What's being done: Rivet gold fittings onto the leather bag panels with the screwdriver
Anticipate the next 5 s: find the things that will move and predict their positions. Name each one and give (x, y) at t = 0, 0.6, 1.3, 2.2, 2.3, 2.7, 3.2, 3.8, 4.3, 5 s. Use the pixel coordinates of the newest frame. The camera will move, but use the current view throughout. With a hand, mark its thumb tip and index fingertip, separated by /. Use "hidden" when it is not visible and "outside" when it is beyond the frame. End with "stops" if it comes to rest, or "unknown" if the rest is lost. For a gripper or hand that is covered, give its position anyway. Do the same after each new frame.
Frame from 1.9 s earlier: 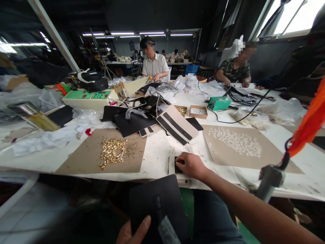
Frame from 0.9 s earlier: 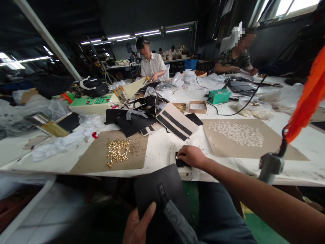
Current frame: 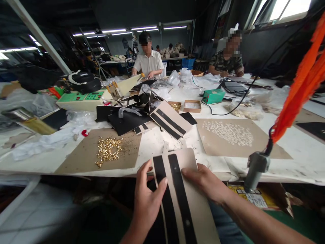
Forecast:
black leather panel with striped beige back and wrapped handle: (180, 202) (175, 188) (172, 181) (175, 176) (173, 173) (173, 166) (174, 164) (174, 175) (172, 183) (174, 175)
small white washer with screw: hidden hidden hidden hidden hidden hidden hidden hidden (199, 137) (167, 154)
left hand: (165, 181)/(155, 164) (167, 155)/(166, 153) (166, 153)/(166, 153) (166, 159)/(170, 152) (167, 160)/(169, 153) (169, 159)/(168, 152) (169, 158)/(168, 152) (170, 161)/(169, 154) stops
right hand: (182, 170)/(178, 177) (173, 155)/(174, 155) (173, 153)/(176, 155) (173, 154)/(173, 153) (173, 154)/(173, 153) (196, 139)/(195, 138) (209, 129)/(207, 129) (208, 135)/(207, 136) (197, 136)/(196, 138) (170, 155)/(169, 158)

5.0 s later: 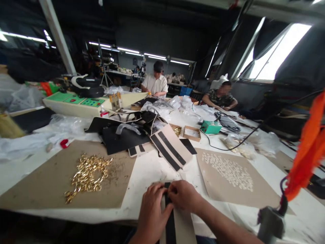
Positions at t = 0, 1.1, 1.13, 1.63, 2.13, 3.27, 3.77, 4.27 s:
black leather panel with striped beige back and wrapped handle: (176, 225) (175, 216) (176, 216) outside outside hidden (168, 194) outside
gray electric screwdriver on orange strap: (270, 225) (270, 225) (273, 226) (236, 183) (187, 170) hidden hidden hidden
small white washer with screw: (168, 190) (170, 190) (171, 190) (171, 195) (171, 195) hidden hidden (172, 199)
left hand: (167, 202)/(168, 191) (171, 196)/(169, 187) (171, 195)/(169, 187) (172, 203)/(172, 192) (173, 205)/(172, 194) unknown
right hand: (172, 192)/(170, 195) (262, 234)/(272, 232) (258, 232)/(265, 231) (221, 186)/(220, 185) (172, 174)/(178, 183) unknown

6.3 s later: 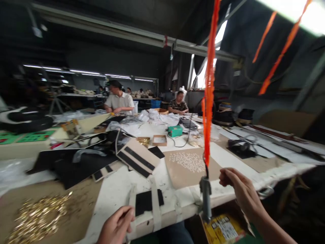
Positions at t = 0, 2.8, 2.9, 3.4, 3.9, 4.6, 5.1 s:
black leather panel with striped beige back and wrapped handle: (138, 157) outside outside outside outside (110, 243) (109, 243)
left hand: (134, 210)/(134, 214) (94, 214)/(97, 212) (98, 213)/(101, 210) (96, 215)/(100, 213) (96, 215)/(100, 213) (97, 214)/(101, 211) (98, 214)/(101, 213)
right hand: (225, 170)/(219, 174) (141, 200)/(139, 200) (140, 202)/(138, 203) (143, 204)/(138, 206) (140, 206)/(139, 208) stops

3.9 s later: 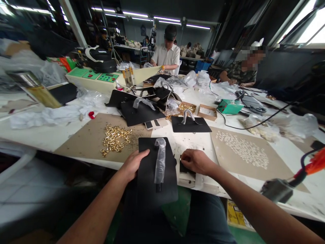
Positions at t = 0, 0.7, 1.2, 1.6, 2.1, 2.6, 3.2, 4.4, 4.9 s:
black leather panel with striped beige back and wrapped handle: (157, 174) (159, 172) (158, 172) (159, 172) (163, 189) (182, 211) (210, 232) (192, 191) (190, 183)
small gold fitting: (181, 159) (181, 160) (181, 160) (181, 159) (190, 164) (190, 164) hidden hidden hidden
left hand: (151, 151)/(153, 150) (153, 151)/(153, 149) (153, 151)/(153, 150) (153, 151)/(152, 150) (155, 183)/(151, 178) (171, 236)/(171, 210) (204, 221)/(207, 192) (181, 158)/(180, 160) (181, 156)/(181, 156)
right hand: (184, 161)/(182, 162) (185, 162)/(181, 163) (184, 161)/(182, 162) (184, 161)/(181, 162) (173, 218)/(174, 179) (213, 213)/(235, 172) (211, 178)/(203, 185) (190, 159)/(192, 165) (189, 159)/(189, 163)

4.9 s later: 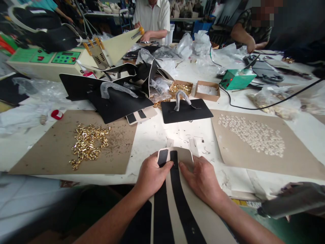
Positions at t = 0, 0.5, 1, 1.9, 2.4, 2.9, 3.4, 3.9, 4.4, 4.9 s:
black leather panel with striped beige back and wrapped handle: (183, 203) (182, 202) (182, 205) (178, 179) (177, 197) (177, 203) (178, 203) (177, 206) (178, 205) (173, 202)
small white washer with screw: hidden hidden hidden hidden hidden hidden (231, 140) (172, 163) (173, 162) (175, 162)
left hand: (171, 161)/(172, 159) (171, 161)/(171, 159) (168, 160)/(167, 140) (172, 162)/(171, 157) (172, 166)/(172, 160) (173, 169)/(172, 163) (173, 170)/(174, 165) (174, 170)/(173, 164) (173, 168)/(173, 161) (173, 165)/(175, 161)
right hand: (182, 162)/(183, 166) (180, 160)/(183, 164) (180, 160)/(183, 162) (239, 138)/(239, 132) (235, 142)/(232, 141) (234, 142)/(235, 143) (233, 141)/(229, 141) (175, 164)/(175, 168) (178, 162)/(174, 163) (260, 209)/(260, 203)

